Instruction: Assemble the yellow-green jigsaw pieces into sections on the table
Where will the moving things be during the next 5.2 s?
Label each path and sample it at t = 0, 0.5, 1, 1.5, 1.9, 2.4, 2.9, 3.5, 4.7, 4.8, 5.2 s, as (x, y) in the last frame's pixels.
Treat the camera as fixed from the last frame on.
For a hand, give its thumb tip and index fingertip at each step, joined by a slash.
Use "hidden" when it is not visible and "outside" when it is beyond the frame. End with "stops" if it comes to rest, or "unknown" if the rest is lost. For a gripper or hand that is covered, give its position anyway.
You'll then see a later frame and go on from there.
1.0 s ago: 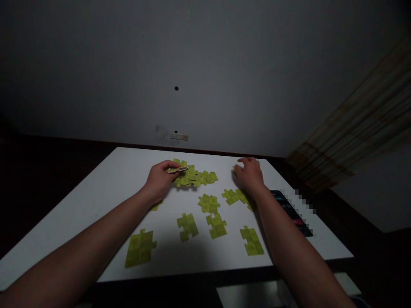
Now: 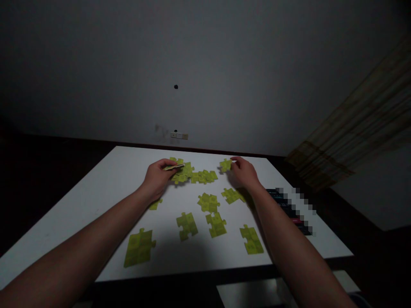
bunch of yellow-green jigsaw pieces: (179, 171) (185, 177) (178, 172) (181, 176) (188, 179) (176, 166) (184, 177) (189, 184) (197, 194) (196, 190) (194, 186)
yellow-green jigsaw piece: hidden hidden (208, 173) (227, 171) (240, 170) (240, 170) hidden hidden hidden hidden hidden
yellow-green jigsaw piece: hidden hidden hidden hidden hidden (203, 174) (236, 169) (241, 171) hidden hidden hidden
yellow-green jigsaw piece: hidden hidden hidden hidden hidden hidden hidden (204, 170) (206, 179) (224, 167) (231, 161)
left hand: (183, 168)/(175, 165) (191, 176)/(183, 172) (185, 172)/(177, 168) (189, 175)/(181, 171) (194, 179)/(186, 174) (184, 169)/(176, 165) (189, 178)/(186, 173) (195, 184)/(193, 173) (198, 198)/(201, 184) (197, 195)/(200, 181) (196, 191)/(198, 177)
right hand: (229, 164)/(228, 161) (216, 168)/(214, 168) (214, 175)/(211, 168) unknown

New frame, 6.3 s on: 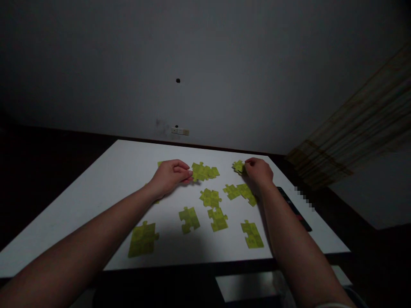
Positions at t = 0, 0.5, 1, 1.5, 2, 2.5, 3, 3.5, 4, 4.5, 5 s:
yellow-green jigsaw piece: hidden (204, 176) (239, 168) (242, 169) (245, 169) (245, 169) (245, 169) (245, 169) (245, 169) hidden hidden
yellow-green jigsaw piece: hidden hidden (211, 197) (211, 197) (211, 197) (211, 197) (211, 197) (209, 195) (210, 191) (210, 178) (208, 177)
left hand: (193, 174)/(188, 171) (196, 175)/(193, 174) (167, 168)/(165, 162) (163, 162)/(165, 160) (158, 202)/(156, 190) (161, 200)/(156, 188) (162, 200)/(159, 190) (162, 200)/(161, 189) (162, 200)/(161, 190) (163, 201)/(159, 186) (160, 201)/(160, 180)
right hand: (246, 164)/(245, 164) (211, 174)/(207, 166) (245, 167)/(246, 163) (223, 171)/(220, 166) (212, 181)/(210, 174) (212, 178)/(209, 165) (216, 171)/(212, 163) (210, 201)/(208, 188) (212, 198)/(202, 188) (211, 179)/(205, 170) (213, 175)/(207, 168)

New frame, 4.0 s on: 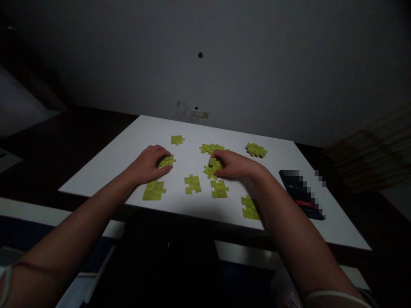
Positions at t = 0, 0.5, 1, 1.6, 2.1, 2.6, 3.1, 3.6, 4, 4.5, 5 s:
yellow-green jigsaw piece: (215, 165) (217, 154) (215, 152) (227, 155) (231, 153) (227, 152) stops
yellow-green jigsaw piece: (237, 170) (237, 170) (237, 170) (237, 170) (237, 170) (237, 170) (237, 170) (237, 170) (237, 170) (232, 167) (229, 165)
right hand: (216, 172)/(209, 163) (218, 155)/(213, 146) (220, 151)/(216, 145) (230, 147)/(227, 147) (233, 147)/(231, 149) (224, 154)/(225, 147) (220, 152)/(215, 147) (237, 139)/(229, 136) (247, 155)/(242, 155) (236, 172)/(238, 165) (265, 165)/(263, 165)

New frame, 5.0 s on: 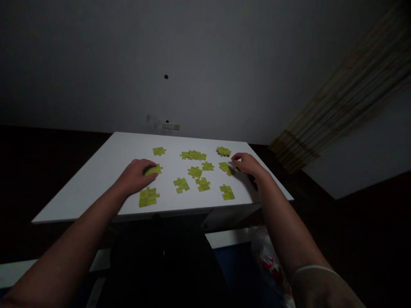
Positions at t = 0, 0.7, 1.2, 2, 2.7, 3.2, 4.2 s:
yellow-green jigsaw piece: (225, 167) (227, 163) (227, 163) (220, 161) (199, 151) stops
right hand: (232, 162)/(231, 162) (234, 163)/(234, 166) (233, 161)/(230, 161) (222, 155)/(223, 154) (203, 151)/(202, 146) stops

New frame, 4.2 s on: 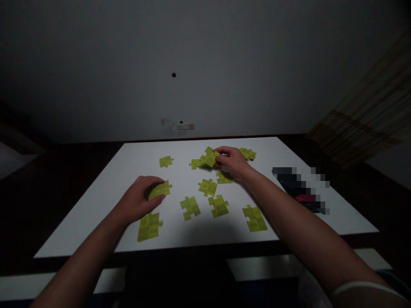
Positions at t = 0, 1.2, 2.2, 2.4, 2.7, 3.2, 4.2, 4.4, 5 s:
yellow-green jigsaw piece: (209, 157) (212, 174) (231, 171) (229, 170) (228, 172) (226, 169) (218, 203) (217, 202) (222, 207)
yellow-green jigsaw piece: (207, 187) (207, 187) (207, 187) (207, 187) (207, 187) (213, 185) (193, 214) (194, 212) hidden
left hand: (163, 194)/(163, 183) (164, 195)/(164, 184) (160, 195)/(160, 181) (183, 214)/(182, 193) (195, 218)/(192, 195) (216, 188)/(207, 175) (197, 214)/(199, 202) (204, 228)/(206, 214) (208, 229)/(214, 214)
right hand: (213, 159)/(212, 154) (213, 170)/(214, 165) (227, 161)/(229, 164) (226, 162)/(227, 165) (225, 164)/(226, 167) (225, 161)/(224, 164) (219, 199)/(214, 196) (220, 211)/(214, 200) (229, 219)/(216, 204)

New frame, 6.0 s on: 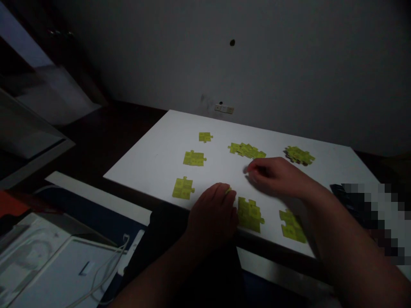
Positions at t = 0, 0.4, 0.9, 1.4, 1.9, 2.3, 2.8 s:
left hand: (232, 208)/(241, 197) (195, 168)/(196, 154) (192, 164)/(190, 150) stops
right hand: (250, 178)/(248, 178) (279, 165)/(271, 164) (267, 179)/(261, 166) (267, 178)/(261, 166) (267, 173)/(263, 167) (267, 171)/(263, 168) (265, 166)/(259, 163)

